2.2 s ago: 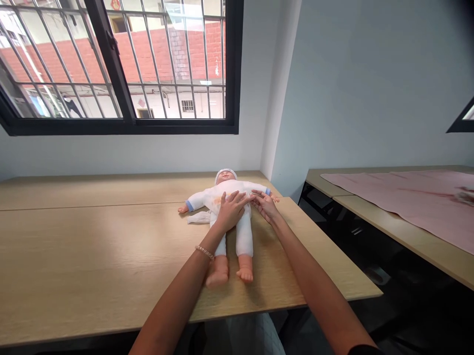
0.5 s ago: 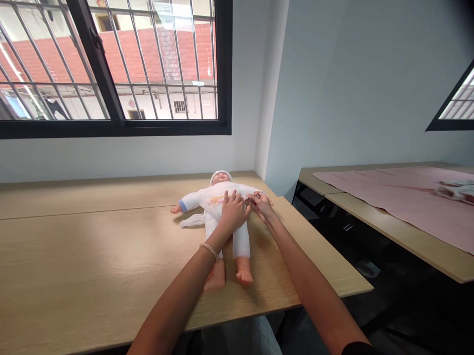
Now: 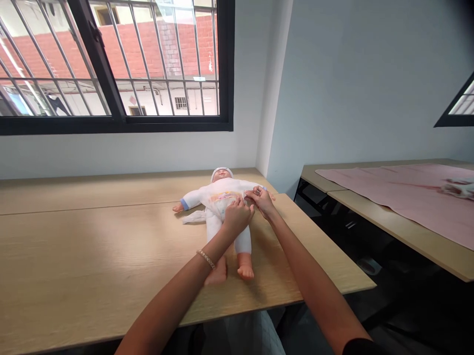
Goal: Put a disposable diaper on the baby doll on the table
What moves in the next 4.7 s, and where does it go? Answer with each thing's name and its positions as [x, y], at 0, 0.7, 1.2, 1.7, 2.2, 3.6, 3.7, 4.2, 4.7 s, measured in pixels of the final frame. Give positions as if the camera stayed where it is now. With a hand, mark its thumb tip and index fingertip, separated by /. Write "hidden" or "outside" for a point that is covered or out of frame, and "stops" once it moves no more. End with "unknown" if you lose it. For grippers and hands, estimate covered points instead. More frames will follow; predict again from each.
left hand: [251, 207]/[248, 205] [254, 213]/[252, 214] [253, 216]/[254, 219] [256, 213]/[254, 211] [252, 209]/[246, 201] [244, 206]/[237, 190] [245, 206]/[239, 192] [242, 204]/[230, 191] [243, 205]/[235, 193]
right hand: [245, 192]/[255, 193] [240, 194]/[254, 195] [238, 195]/[251, 197] [241, 188]/[245, 193] [251, 185]/[250, 189] [241, 197]/[239, 194] [241, 197]/[240, 191] [245, 197]/[241, 194] [247, 198]/[241, 199]

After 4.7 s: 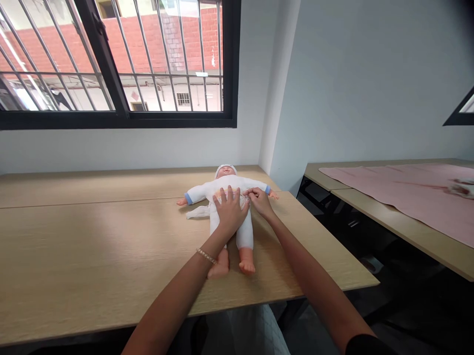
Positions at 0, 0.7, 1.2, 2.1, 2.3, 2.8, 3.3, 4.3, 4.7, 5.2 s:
left hand: [247, 201]/[239, 189] [227, 188]/[228, 184] unknown
right hand: [251, 194]/[244, 195] [253, 195]/[247, 196] [253, 197]/[249, 196] [252, 196]/[249, 196] [252, 196]/[248, 196] [232, 189]/[229, 189] [202, 195]/[197, 193] [203, 196]/[201, 196] [215, 191]/[212, 191] [212, 198]/[212, 193]

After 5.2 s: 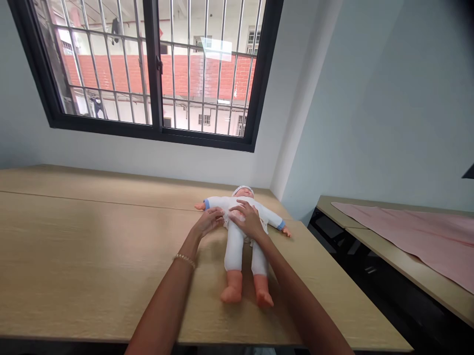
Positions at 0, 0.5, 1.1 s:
right hand: [231, 214]/[230, 209] [230, 220]/[232, 200] [257, 204]/[254, 194]

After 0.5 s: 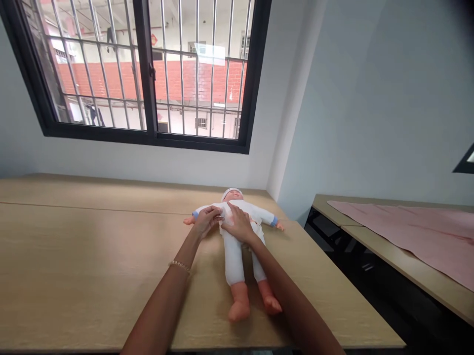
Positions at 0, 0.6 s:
right hand: [224, 223]/[226, 204] [250, 206]/[248, 197]

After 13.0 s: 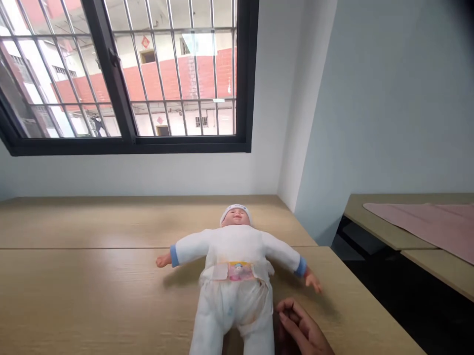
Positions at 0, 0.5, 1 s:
right hand: [277, 313]/[273, 318] [285, 307]/[282, 306] [313, 295]/[310, 290]

